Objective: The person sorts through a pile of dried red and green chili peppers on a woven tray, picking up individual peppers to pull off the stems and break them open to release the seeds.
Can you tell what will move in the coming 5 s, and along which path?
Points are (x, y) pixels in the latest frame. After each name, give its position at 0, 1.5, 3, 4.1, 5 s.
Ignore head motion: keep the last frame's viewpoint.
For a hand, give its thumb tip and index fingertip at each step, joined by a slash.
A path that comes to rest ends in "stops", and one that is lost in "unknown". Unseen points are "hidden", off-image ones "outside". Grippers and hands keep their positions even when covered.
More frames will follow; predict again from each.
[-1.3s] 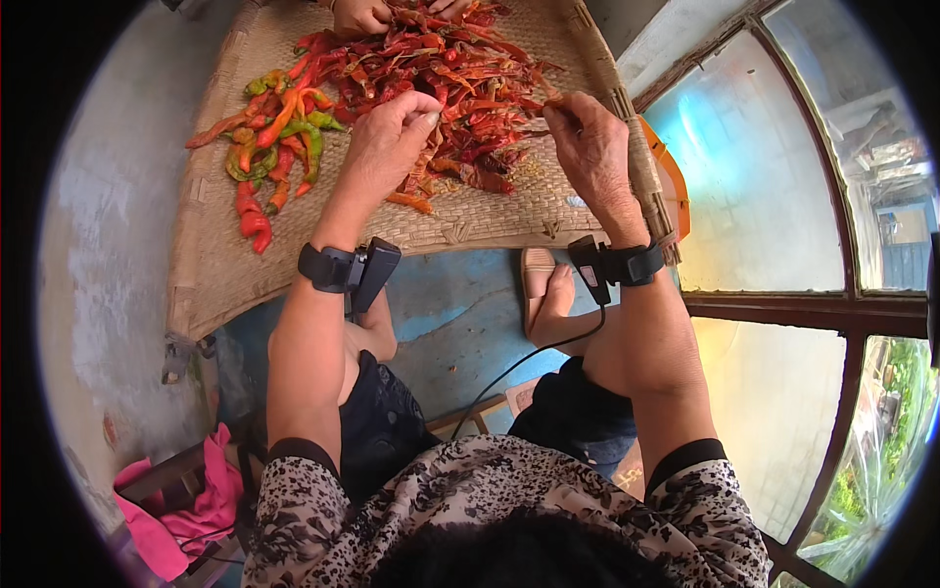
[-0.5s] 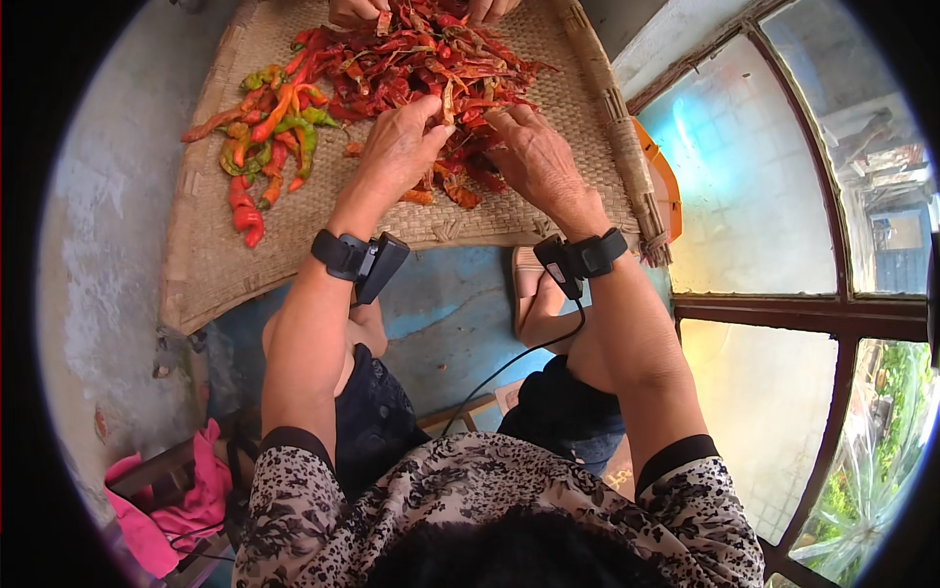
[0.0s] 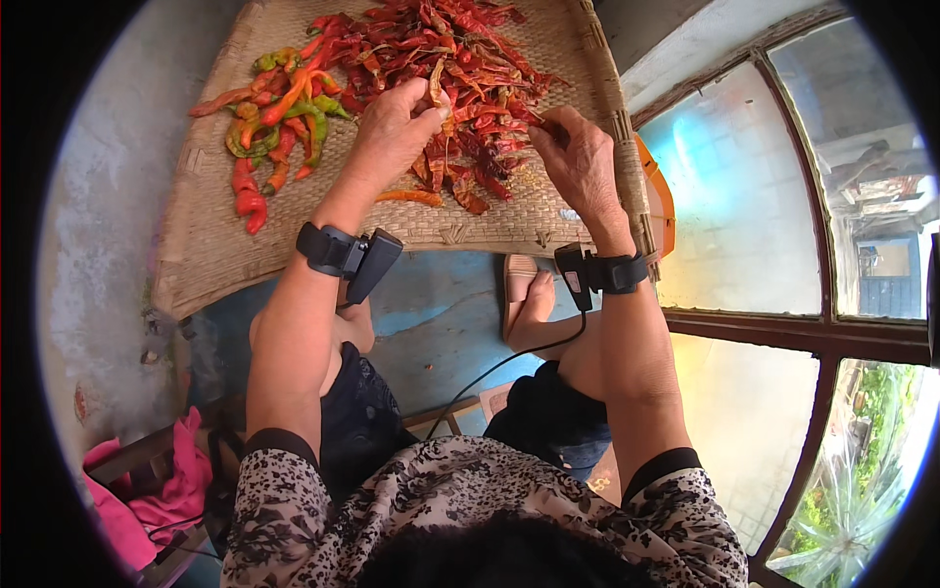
long orange chili: (410, 197) hidden (490, 161) (657, 152) hidden
left hand: (442, 102)/(440, 102) (416, 167)/(446, 143) (459, 149)/(453, 143) (425, 145)/(424, 110) (501, 112)/(500, 68)
right hand: (536, 129)/(544, 119) (510, 126)/(505, 134) (519, 161)/(535, 142) (665, 163)/(671, 162) (578, 167)/(586, 155)

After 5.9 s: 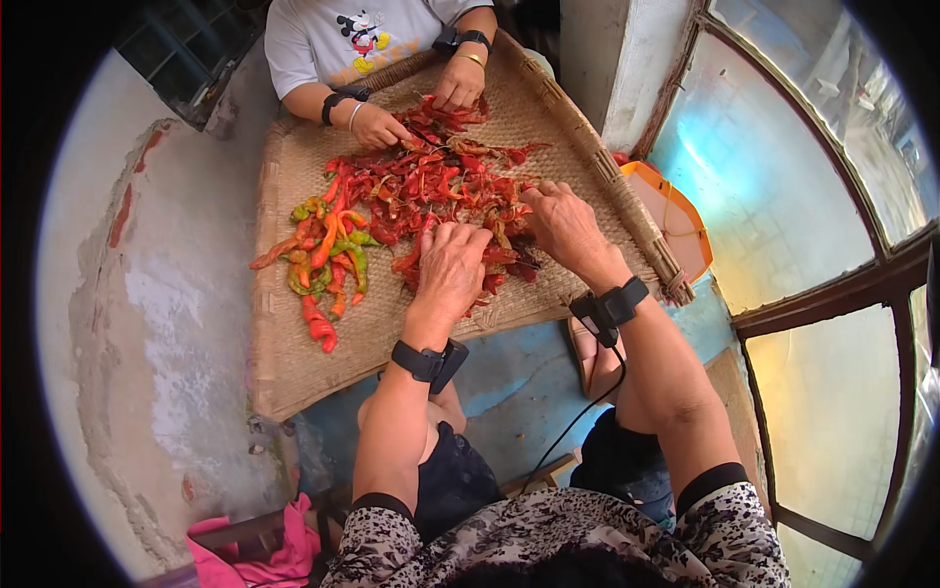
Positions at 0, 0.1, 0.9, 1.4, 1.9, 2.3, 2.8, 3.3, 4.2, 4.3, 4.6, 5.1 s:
bright red dried chili: hidden hidden hidden hidden hidden (488, 225) (591, 126) hidden hidden hidden hidden hidden
yellowish dried chili: hidden hidden hidden hidden hidden hidden hidden hidden (496, 226) (496, 226) (495, 219) (668, 160)
left hand: (476, 259)/(487, 231) (477, 262)/(485, 231) (488, 286)/(491, 251) (503, 274)/(508, 250) (481, 256)/(483, 237) (473, 262)/(479, 247) (473, 252)/(474, 241) (481, 242)/(478, 233) (460, 235)/(456, 229) (460, 234)/(455, 228) (444, 219)/(438, 216) (452, 228)/(446, 218)
right hand: (535, 210)/(534, 203) (519, 201)/(520, 188) (510, 234)/(493, 230) (540, 196)/(546, 191) (604, 190)/(606, 179) (500, 223)/(514, 223) (603, 145)/(609, 146) (525, 219)/(535, 215) (540, 195)/(538, 198) (531, 215)/(530, 213) (523, 225)/(522, 215) (652, 155)/(642, 161)

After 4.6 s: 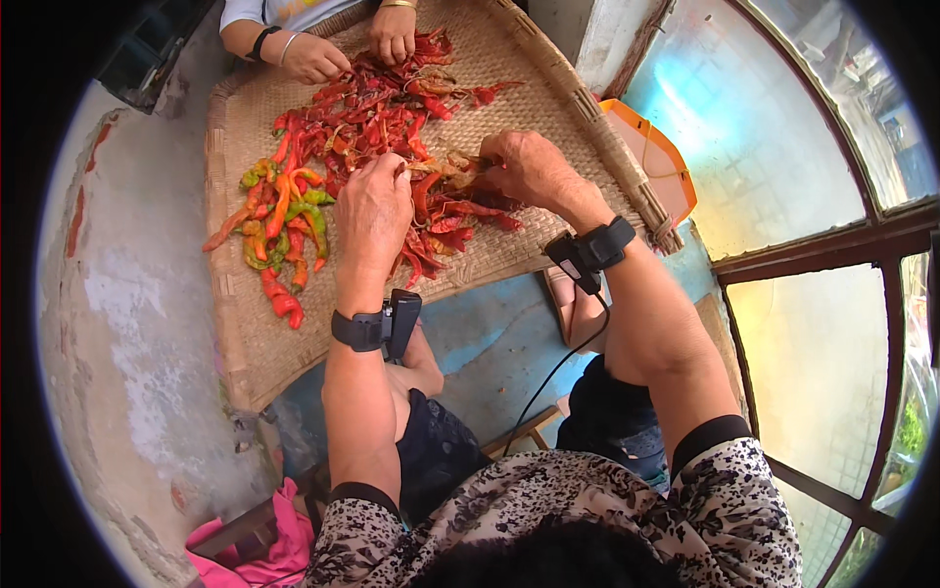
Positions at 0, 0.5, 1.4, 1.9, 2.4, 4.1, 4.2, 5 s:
yellowish dried chili: (464, 162) (658, 98) hidden hidden hidden hidden hidden hidden
left hand: (407, 166)/(400, 163) (416, 175)/(408, 165) (419, 192)/(410, 189) (452, 175)/(441, 133) (461, 186)/(449, 143) (432, 180)/(434, 155) (432, 180)/(433, 156) unknown
right hand: (495, 167)/(493, 156) (637, 93)/(626, 99) (494, 144)/(493, 136) (507, 134)/(513, 134) (484, 164)/(489, 160) (639, 114)/(641, 101) (646, 120)/(647, 105) (476, 141)/(480, 132)

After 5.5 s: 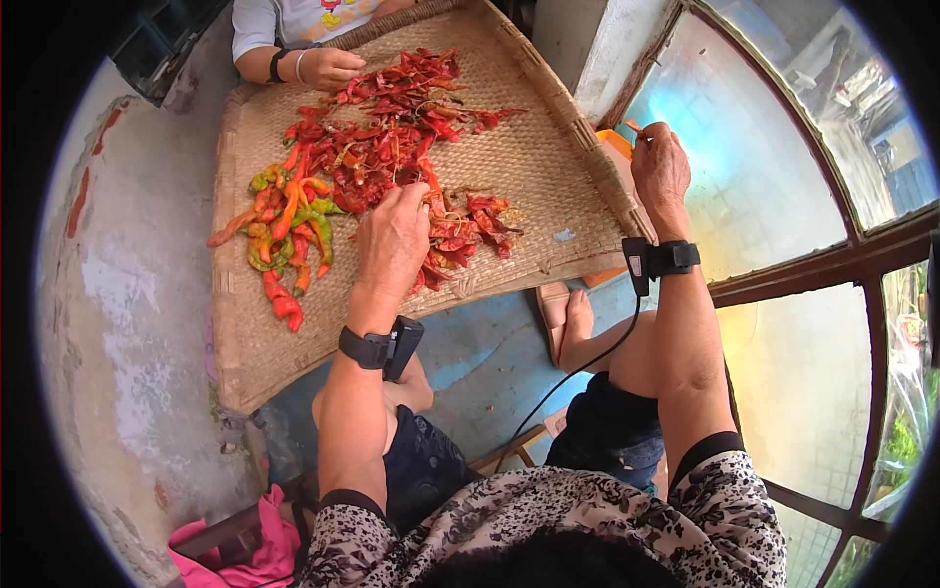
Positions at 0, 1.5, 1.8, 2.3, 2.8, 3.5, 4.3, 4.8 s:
left hand: (422, 203)/(424, 182) (409, 188)/(412, 167) (412, 187)/(415, 166) (418, 195)/(419, 178) (403, 190)/(403, 173) (405, 210)/(402, 186) (423, 195)/(400, 176) (445, 209)/(449, 195)
right hand: (638, 135)/(645, 128) (533, 172)/(524, 155) (497, 196)/(499, 187) (544, 152)/(547, 147) (532, 156)/(531, 140) (486, 189)/(485, 179) (577, 162)/(576, 145) (491, 204)/(480, 192)

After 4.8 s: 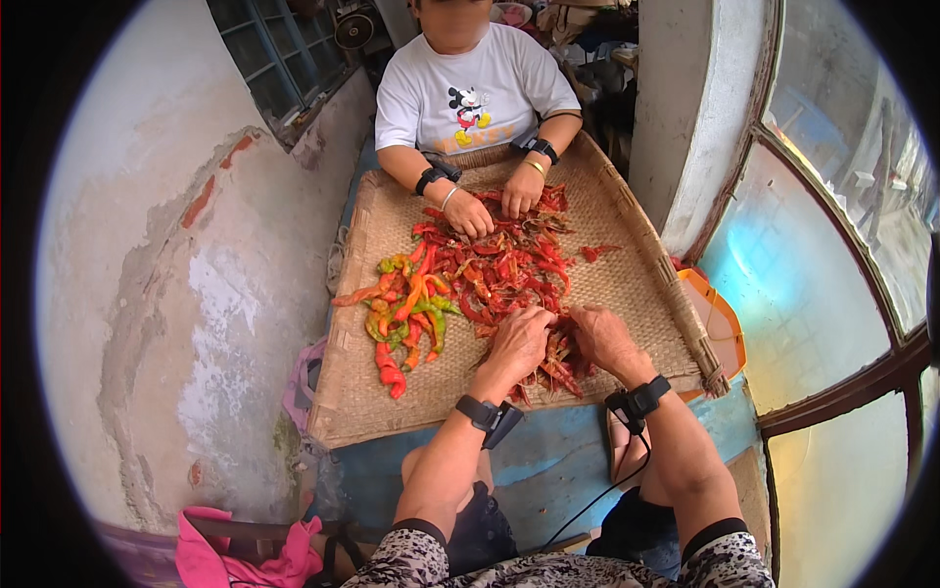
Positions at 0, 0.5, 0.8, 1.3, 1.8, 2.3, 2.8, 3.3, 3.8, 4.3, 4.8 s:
small red dried chili: hidden (577, 316) (613, 307) hidden hidden hidden hidden hidden hidden hidden hidden
wrinkled red dried chili: hidden hidden hidden (545, 320) (575, 306) (690, 286) hidden hidden hidden hidden hidden
dark red dried chili: hidden hidden hidden hidden hidden hidden hidden (602, 344) (598, 341) (635, 297) hidden
left hand: (543, 328)/(548, 316) (534, 333)/(542, 322) (535, 333)/(539, 324) (546, 324)/(542, 307) (548, 323)/(553, 302) (530, 320)/(535, 304) (562, 371)/(567, 349) (540, 352)/(546, 335) (529, 337)/(532, 327) (510, 317)/(515, 295) (552, 340)/(550, 326)
right hand: (582, 329)/(574, 317) (596, 315)/(600, 309) (625, 305)/(631, 301) (647, 296)/(650, 280) (606, 285)/(607, 291) (715, 279)/(719, 276) (598, 336)/(593, 327) (689, 280)/(693, 276) (611, 347)/(621, 338) (641, 313)/(646, 309) (597, 313)/(601, 308)

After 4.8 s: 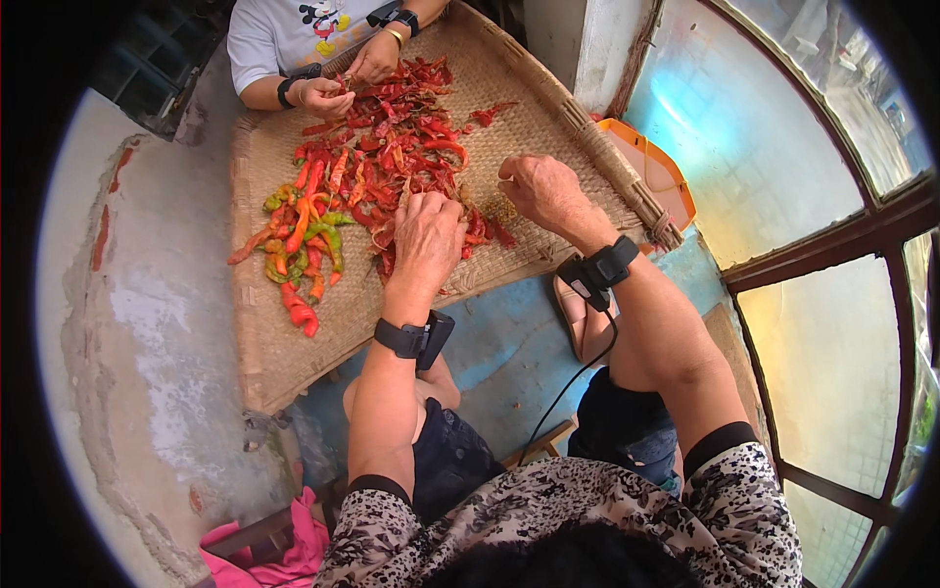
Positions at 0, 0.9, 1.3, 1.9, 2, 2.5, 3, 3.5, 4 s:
small brownish dried chili: hidden (452, 177) (473, 191) (600, 115) hidden hidden hidden hidden hidden
thin orange-brown dried chili: hidden hidden hidden hidden hidden (485, 173) (571, 124) hidden hidden
mottled red dried chili: hidden hidden hidden hidden hidden hidden hidden (465, 211) (561, 132)
left hand: (461, 222)/(455, 207) (449, 211)/(436, 189) (474, 194)/(471, 178) (465, 180)/(468, 172) (465, 183)/(467, 175) (453, 184)/(454, 181) (452, 212)/(455, 195) (444, 214)/(441, 209) (445, 222)/(439, 210)
right hand: (507, 180)/(511, 173) (462, 179)/(470, 170) (481, 203)/(481, 188) (605, 124)/(607, 113) (608, 131)/(611, 116) (519, 146)/(525, 147) (566, 147)/(565, 136) (488, 210)/(486, 201) (581, 140)/(586, 136)

